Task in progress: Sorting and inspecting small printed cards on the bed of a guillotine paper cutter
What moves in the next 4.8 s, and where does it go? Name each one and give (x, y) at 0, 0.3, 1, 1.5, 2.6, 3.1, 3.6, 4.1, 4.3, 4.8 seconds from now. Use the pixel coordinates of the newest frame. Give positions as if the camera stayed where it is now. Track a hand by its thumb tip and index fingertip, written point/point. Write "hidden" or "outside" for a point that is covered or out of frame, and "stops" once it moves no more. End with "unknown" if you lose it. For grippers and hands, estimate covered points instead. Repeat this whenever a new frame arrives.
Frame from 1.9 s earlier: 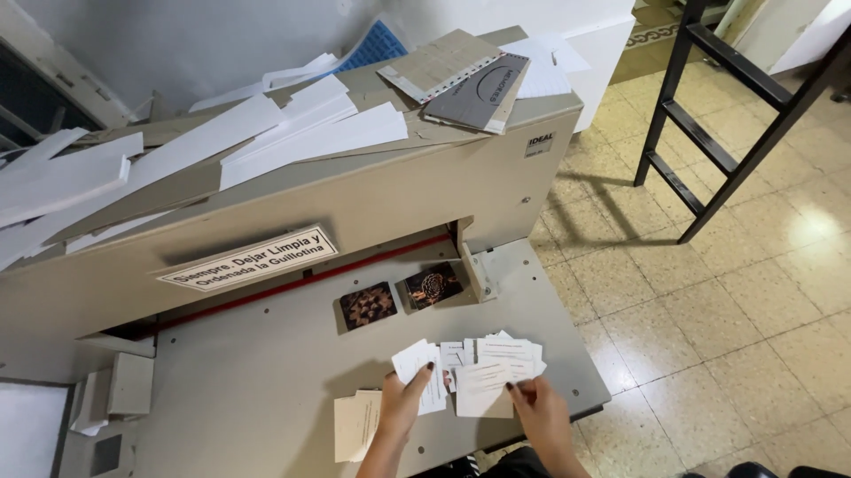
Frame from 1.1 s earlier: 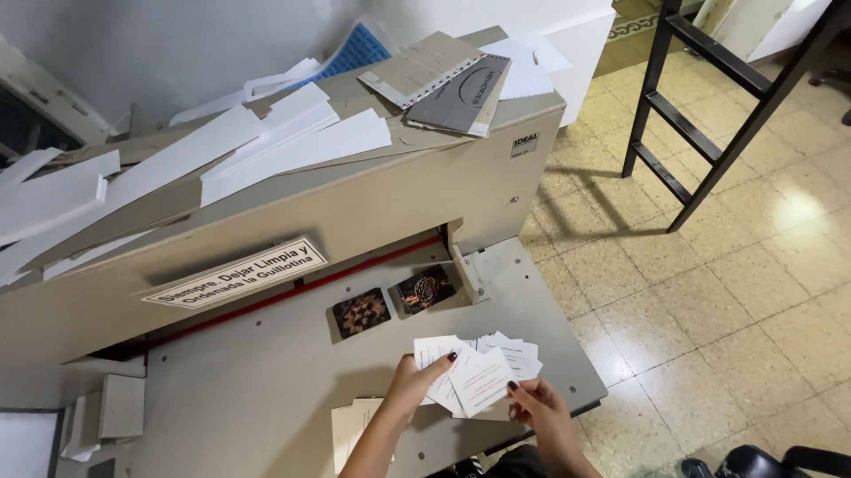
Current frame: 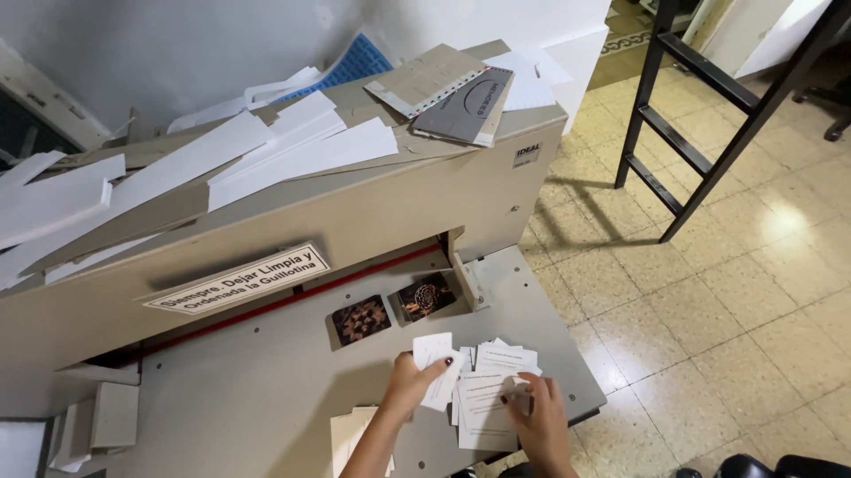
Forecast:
large stack of printed cards with white text faces: (492, 398) (499, 394) (499, 394) (493, 408) (479, 419) (479, 426) (476, 431) (477, 425) (475, 426) (465, 440)
bunch of white text cards: (437, 368) (465, 382) (463, 372) (433, 376) (396, 383) (413, 404) (462, 413) (428, 422) (434, 426) (411, 422)
left hand: (444, 361)/(427, 370) (477, 364)/(466, 383) (478, 362)/(474, 377) (444, 368)/(446, 362) (403, 371)/(396, 367) (426, 391)/(427, 388) (471, 423)/(479, 390) (440, 410)/(442, 386) (446, 410)/(454, 394) (422, 408)/(421, 398)
right hand: (504, 399)/(518, 376) (499, 385)/(491, 379) (489, 389)/(484, 388) (513, 391)/(490, 374) (488, 383)/(473, 376) (493, 390)/(471, 373) (496, 400)/(481, 400) (488, 394)/(469, 383) (472, 420)/(457, 397) (476, 453)/(477, 429)

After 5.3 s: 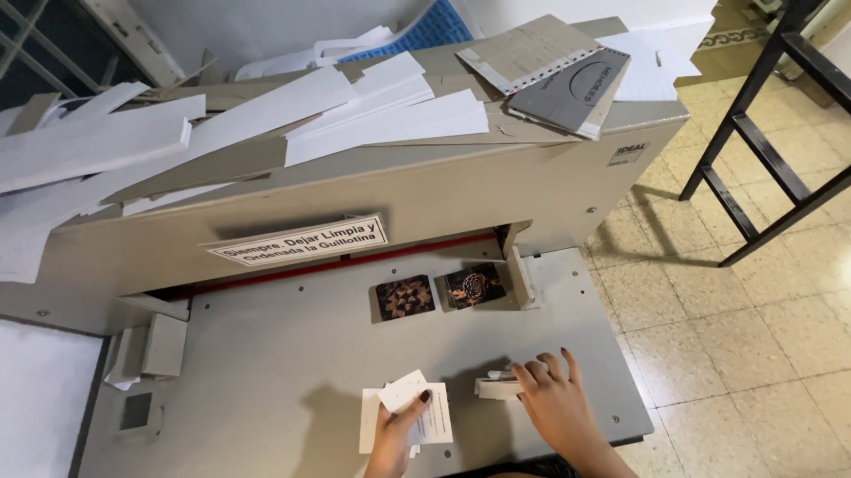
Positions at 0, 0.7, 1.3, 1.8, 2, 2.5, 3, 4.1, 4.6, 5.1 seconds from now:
large stack of printed cards with white text faces: (503, 386) (507, 376) (512, 383) (514, 378) (501, 379) (511, 377) (515, 385) (512, 381) (505, 373) (511, 371)
bunch of white text cards: (419, 408) (437, 408) (451, 389) (446, 374) (448, 371) hidden hidden hidden hidden hidden
small stack of white text cards: (376, 422) (376, 422) (376, 422) (376, 422) (376, 422) (376, 422) (376, 422) (376, 422) (405, 410) (455, 410)
left hand: (427, 395)/(420, 382) (451, 394)/(460, 392) (466, 377)/(464, 370) (446, 361)/(461, 355) (452, 363)/(454, 353) (500, 369)/(462, 334) (492, 388)/(490, 366) (490, 394)/(471, 364) (420, 426)/(381, 417) (458, 419)/(468, 388)
right hand: (523, 394)/(516, 369) (506, 398)/(485, 342) (503, 356)/(478, 335) (521, 348)/(495, 339) (506, 355)/(496, 346) (534, 364)/(516, 356) (513, 407)/(516, 350) (501, 390)/(521, 359) (511, 370)/(522, 341) (472, 415)/(458, 391)

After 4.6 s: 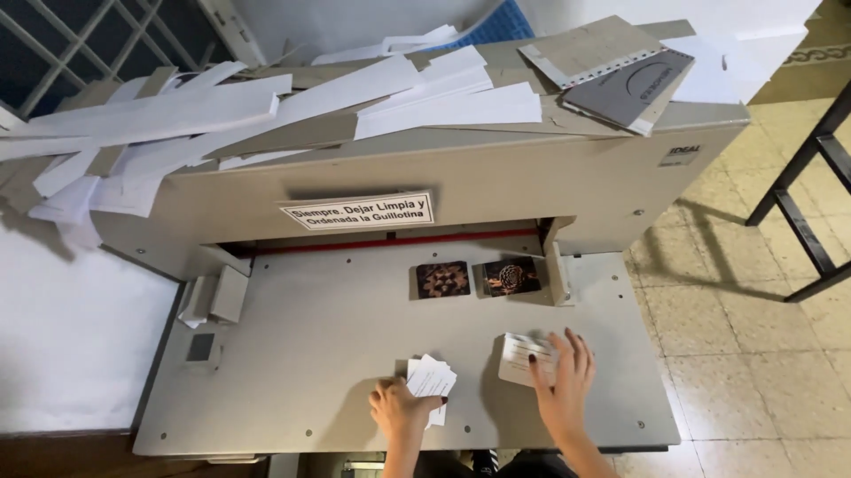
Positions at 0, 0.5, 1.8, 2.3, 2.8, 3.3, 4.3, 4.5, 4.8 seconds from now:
large stack of printed cards with white text faces: (528, 361) (533, 358) (533, 358) (533, 358) (533, 358) (533, 358) (550, 370) (545, 370) (536, 363)
small stack of white text cards: (428, 386) (475, 386) (472, 352) (473, 353) (478, 373) (493, 393) (496, 445) (495, 434) (478, 425)
left hand: (440, 404)/(405, 390) (477, 396)/(490, 371) (467, 343)/(479, 356) (484, 361)/(491, 364) (491, 362)/(491, 367) (484, 372)/(506, 395) (498, 423)/(499, 419) (504, 415)/(500, 414) (487, 407)/(483, 410)
right hand: (534, 360)/(548, 336) (491, 393)/(480, 370) (571, 352)/(563, 337) (518, 354)/(512, 344) (547, 351)/(543, 343) (559, 355)/(554, 366) (561, 356)/(557, 337) (567, 374)/(570, 353) (555, 360)/(573, 342)

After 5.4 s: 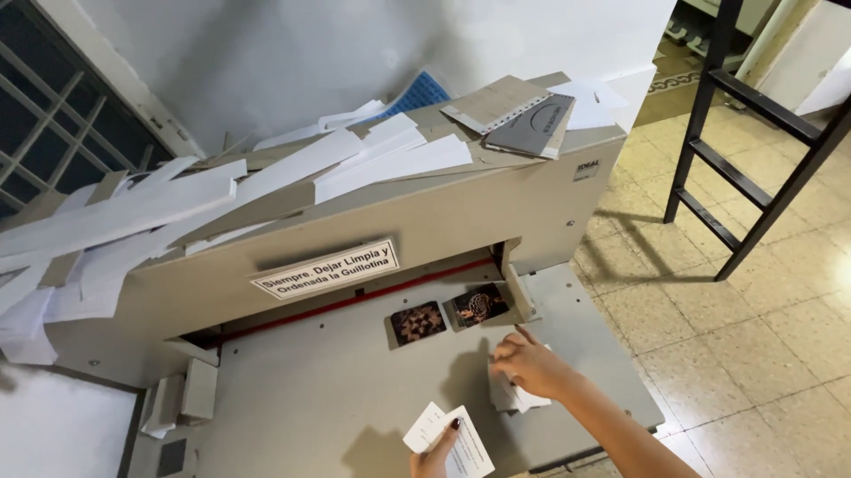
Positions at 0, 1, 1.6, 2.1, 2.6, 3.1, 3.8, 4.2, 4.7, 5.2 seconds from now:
large stack of printed cards with white text faces: (516, 380) (507, 369) (517, 358) stops
small stack of white text cards: (449, 439) (459, 414) (461, 397) (459, 393) (463, 387) (455, 385) (466, 388) (488, 389) (492, 371) (463, 376)
left hand: (457, 422)/(455, 427) (469, 395)/(469, 396) (473, 382)/(469, 375) (461, 376)/(468, 371) (479, 380)/(479, 371) (474, 367)/(478, 368) (463, 363)/(484, 368) (493, 369)/(521, 382) (494, 359)/(497, 360) (471, 367)/(465, 359)
right hand: (510, 377)/(498, 377) (501, 401)/(495, 368) (524, 368)/(513, 361) (514, 370)/(504, 364) (530, 371)/(515, 364) (534, 367)/(530, 363) (533, 377)/(540, 360) (527, 385)/(524, 363) (545, 396)/(543, 380) (526, 372)/(515, 351)

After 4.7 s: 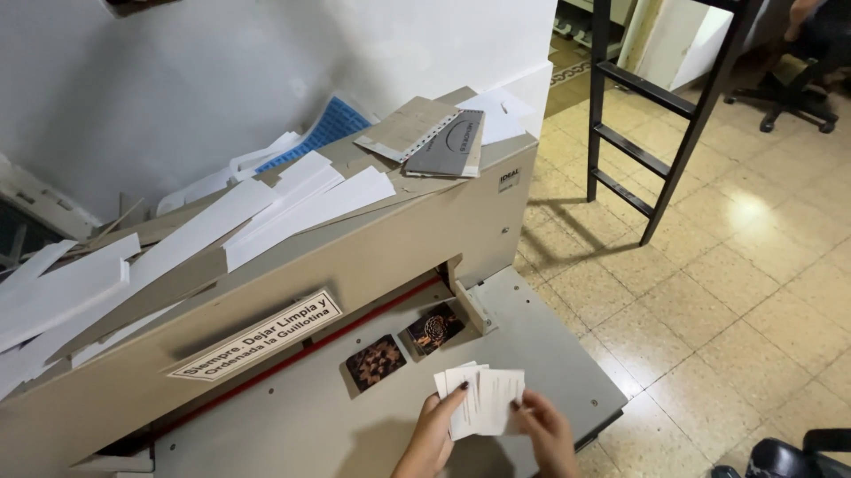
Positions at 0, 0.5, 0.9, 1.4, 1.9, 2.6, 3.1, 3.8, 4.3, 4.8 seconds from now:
large stack of printed cards with white text faces: (483, 409) (483, 409) (483, 409) (488, 419) (497, 414) (497, 414) (497, 417) (491, 408) (491, 418) (488, 425)
small stack of white text cards: (463, 398) (435, 411) (440, 415) (421, 429) (440, 424) (449, 409) hidden hidden hidden hidden
left hand: (462, 387)/(466, 385) (441, 401)/(434, 391) (432, 405)/(436, 400) (410, 421)/(409, 411) (438, 411)/(439, 404) (448, 397)/(451, 388) (504, 469)/(464, 382) (480, 398)/(473, 383) (464, 426)/(476, 413) (483, 423)/(477, 413)
right hand: (519, 408)/(515, 392) (496, 388)/(481, 370) (526, 388)/(513, 374) (495, 403)/(497, 407) (500, 402)/(487, 392) (492, 410)/(483, 392) (515, 413)/(503, 384) (496, 438)/(483, 376) (502, 423)/(497, 405) (483, 441)/(490, 402)

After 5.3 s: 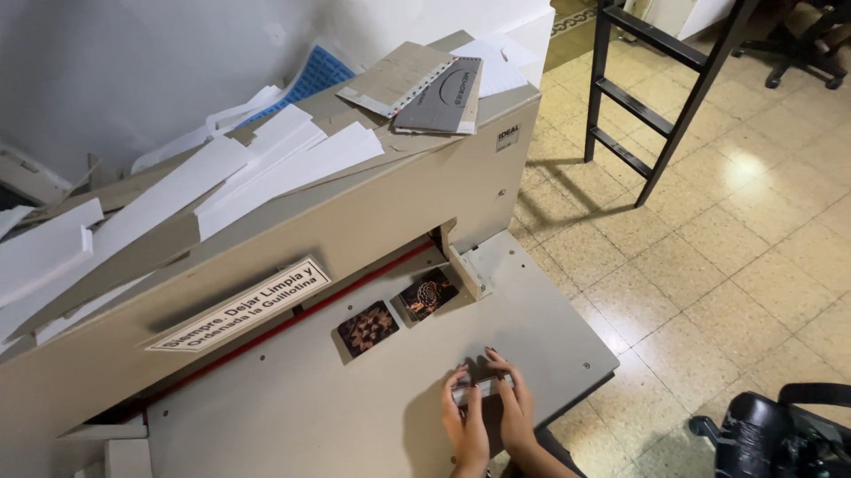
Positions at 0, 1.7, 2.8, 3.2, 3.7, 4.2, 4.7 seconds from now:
large stack of printed cards with white text faces: (481, 389) (453, 387) (476, 372) (478, 386) (466, 385) (489, 363) (474, 381)
stack of dark cards with dreamcatcher design: (428, 293) (428, 293) (462, 334) (449, 368) (437, 387) (429, 381) (443, 369)
left hand: (472, 387)/(465, 371) (444, 367)/(440, 394) (473, 355)/(446, 327) (453, 373)/(418, 353) (443, 382)/(423, 380) (432, 373)/(424, 371) (437, 376)/(436, 364)
right hand: (499, 378)/(486, 369) (439, 418)/(447, 338) (470, 403)/(493, 330) (477, 413)/(475, 335) (459, 436)/(453, 326) (487, 362)/(480, 356) (475, 376)/(460, 370)

